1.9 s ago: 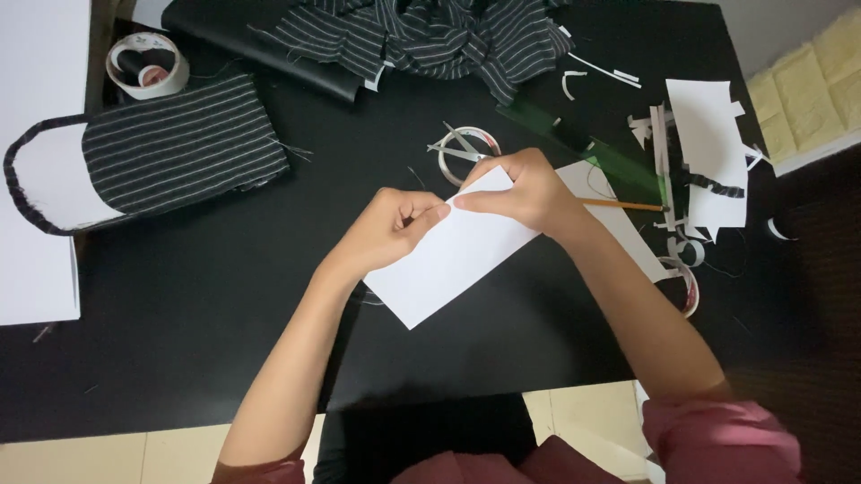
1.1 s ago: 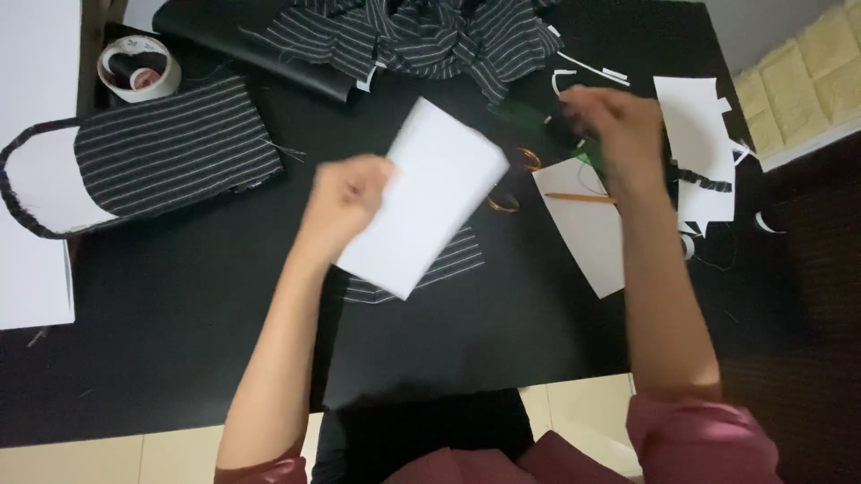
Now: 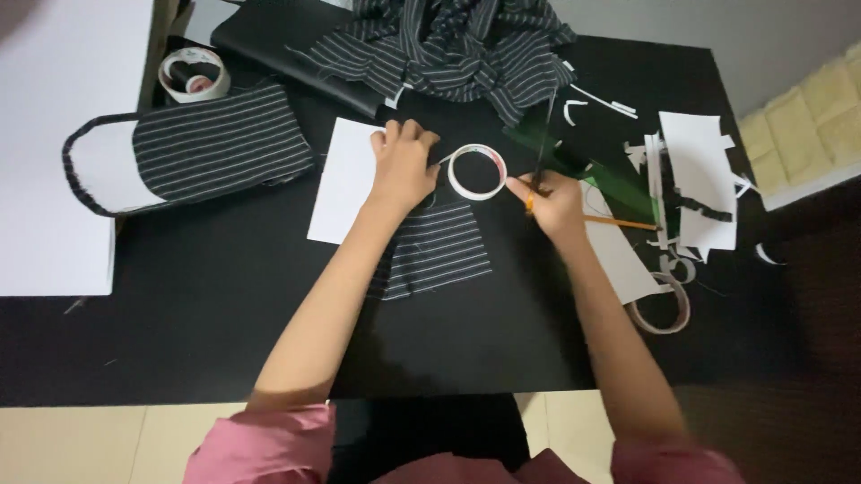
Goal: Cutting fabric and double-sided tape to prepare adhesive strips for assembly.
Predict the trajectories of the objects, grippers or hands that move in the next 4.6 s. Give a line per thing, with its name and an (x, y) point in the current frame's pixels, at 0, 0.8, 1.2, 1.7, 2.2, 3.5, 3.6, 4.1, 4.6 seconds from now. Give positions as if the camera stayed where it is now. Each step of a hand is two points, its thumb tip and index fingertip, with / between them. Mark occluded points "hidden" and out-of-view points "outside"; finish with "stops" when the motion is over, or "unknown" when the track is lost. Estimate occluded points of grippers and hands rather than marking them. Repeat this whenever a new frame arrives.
orange-handled scissors: (541, 164) (566, 169) (554, 209) (594, 228) (568, 175) (564, 141) (559, 146) (540, 158) (525, 153)
white double-sided tape roll: (478, 171) (527, 170) (542, 153) (518, 177) (534, 169) (533, 175) (531, 174) (523, 160) (515, 150)
white tape strip: hidden hidden hidden hidden hidden hidden hidden (458, 124) (473, 172)
left hand: (432, 168)/(433, 146) (468, 134)/(468, 132) (471, 195)/(475, 193) (456, 211)/(465, 193) (471, 127)/(502, 135) (488, 101)/(515, 111) (482, 99)/(508, 104) (422, 149)/(423, 130) (434, 186)/(440, 164)
right hand: (510, 185)/(523, 184) (545, 158)/(555, 152) (557, 164)/(567, 173) (564, 233)/(578, 220) (583, 207)/(620, 171) (588, 158)/(633, 135) (578, 169)/(624, 140) (521, 195)/(573, 163) (505, 186)/(548, 164)

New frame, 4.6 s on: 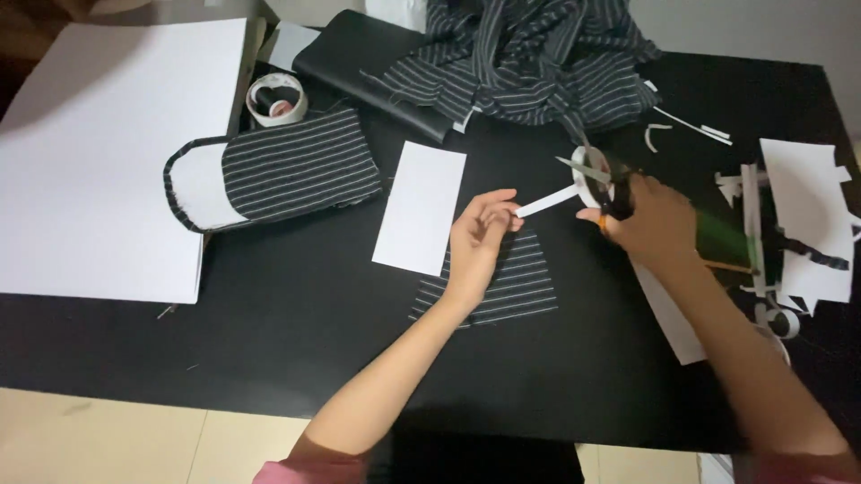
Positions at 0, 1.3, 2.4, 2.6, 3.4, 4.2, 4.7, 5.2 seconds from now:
orange-handled scissors: (605, 181) (581, 197) (633, 205) (593, 207) (532, 221) (514, 236) stops
white tape strip: (548, 202) (495, 144) (580, 180) (546, 198) (478, 157) (492, 169) stops
left hand: (504, 214)/(512, 191) (487, 203)/(452, 163) (525, 211)/(520, 173) (530, 214)/(531, 199) (485, 181)/(487, 183) (496, 190)/(497, 187) stops
right hand: (579, 214)/(627, 191) (576, 211)/(590, 216) (571, 196)/(573, 203) (540, 211)/(547, 206) (517, 243)/(514, 260) (497, 256)/(511, 271) stops

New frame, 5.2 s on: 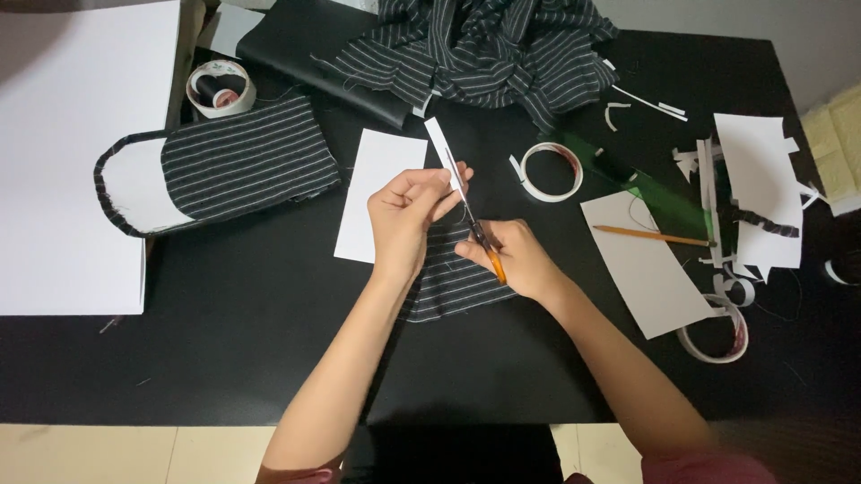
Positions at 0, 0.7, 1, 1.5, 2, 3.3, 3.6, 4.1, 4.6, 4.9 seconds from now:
orange-handled scissors: (475, 225) (472, 224) (472, 225) (473, 225) (474, 226) (468, 239) (518, 200) (494, 226) (575, 181) (566, 184)
white tape strip: (443, 153) (440, 152) (439, 152) (439, 151) (440, 151) (402, 153) (410, 185) (462, 213) (479, 170) (470, 172)
left hand: (449, 172)/(449, 172) (445, 174)/(446, 173) (445, 174)/(445, 174) (444, 173)/(445, 174) (444, 174)/(447, 173) (388, 150)/(391, 153) (354, 147)/(402, 168) (449, 185)/(457, 212) (492, 197)/(487, 185) (484, 194)/(481, 187)
right hand: (458, 245)/(476, 260) (457, 246)/(475, 265) (454, 246)/(477, 267) (452, 246)/(482, 267) (448, 244)/(484, 270) (452, 266)/(484, 281) (476, 221)/(477, 231) (470, 231)/(472, 224) (515, 193)/(510, 196) (507, 202)/(496, 196)

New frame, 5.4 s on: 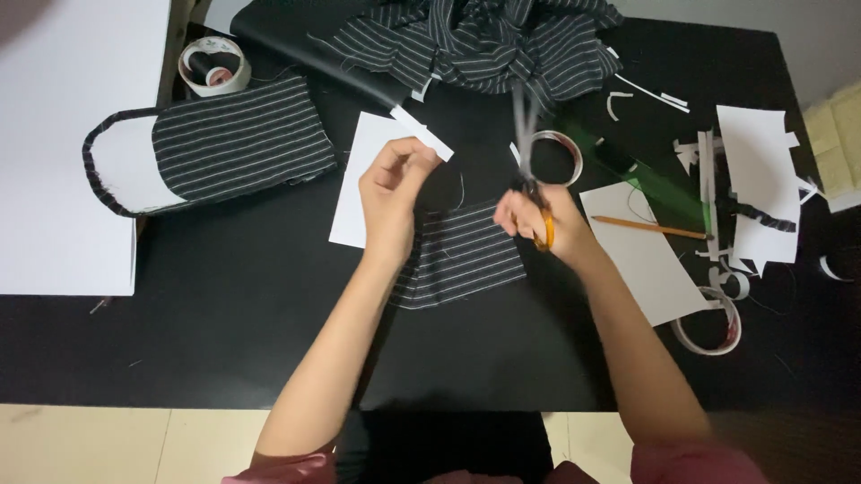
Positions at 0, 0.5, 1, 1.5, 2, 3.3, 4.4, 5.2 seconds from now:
white paper card: (361, 177) (361, 177) (361, 177) (361, 177) (361, 177) (361, 177) (398, 182) (573, 116)
orange-handled scissors: (530, 181) (490, 214) (488, 216) (487, 218) (486, 219) (565, 164) (584, 182) (584, 182)
white tape strip: (422, 133) (426, 133) (426, 135) (426, 135) (421, 136) (444, 141) (513, 123) (547, 70)
narrow white tape offcut: hidden hidden hidden hidden (430, 133) (528, 111) (528, 111) hidden
left hand: (435, 152)/(435, 154) (433, 154)/(437, 153) (433, 156)/(437, 153) (432, 156)/(436, 154) (431, 157)/(434, 153) (430, 164)/(454, 155) (391, 135)/(364, 100) (520, 94)/(538, 52)
right hand: (504, 194)/(497, 220) (480, 245)/(507, 258) (475, 248)/(501, 261) (474, 248)/(503, 263) (473, 249)/(503, 264) (570, 182)/(607, 164) (516, 157)/(529, 138) (583, 105)/(591, 99)

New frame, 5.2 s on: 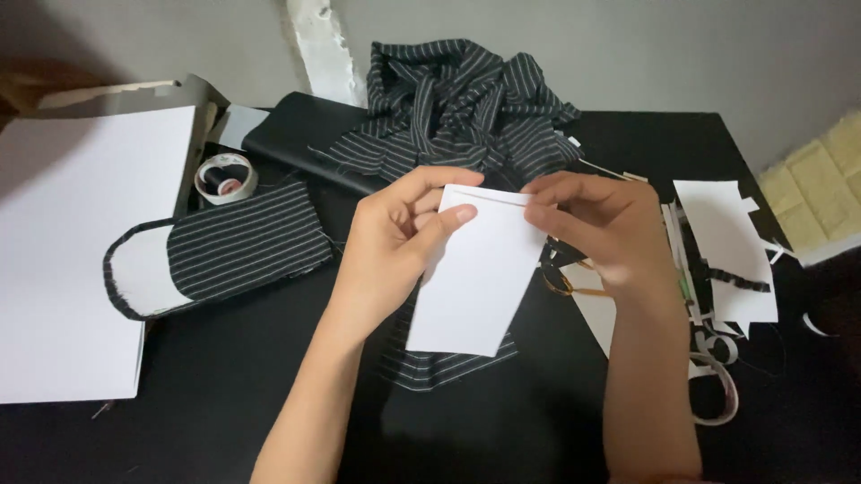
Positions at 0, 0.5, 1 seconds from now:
white paper card: (476, 272) (467, 258) (467, 251)

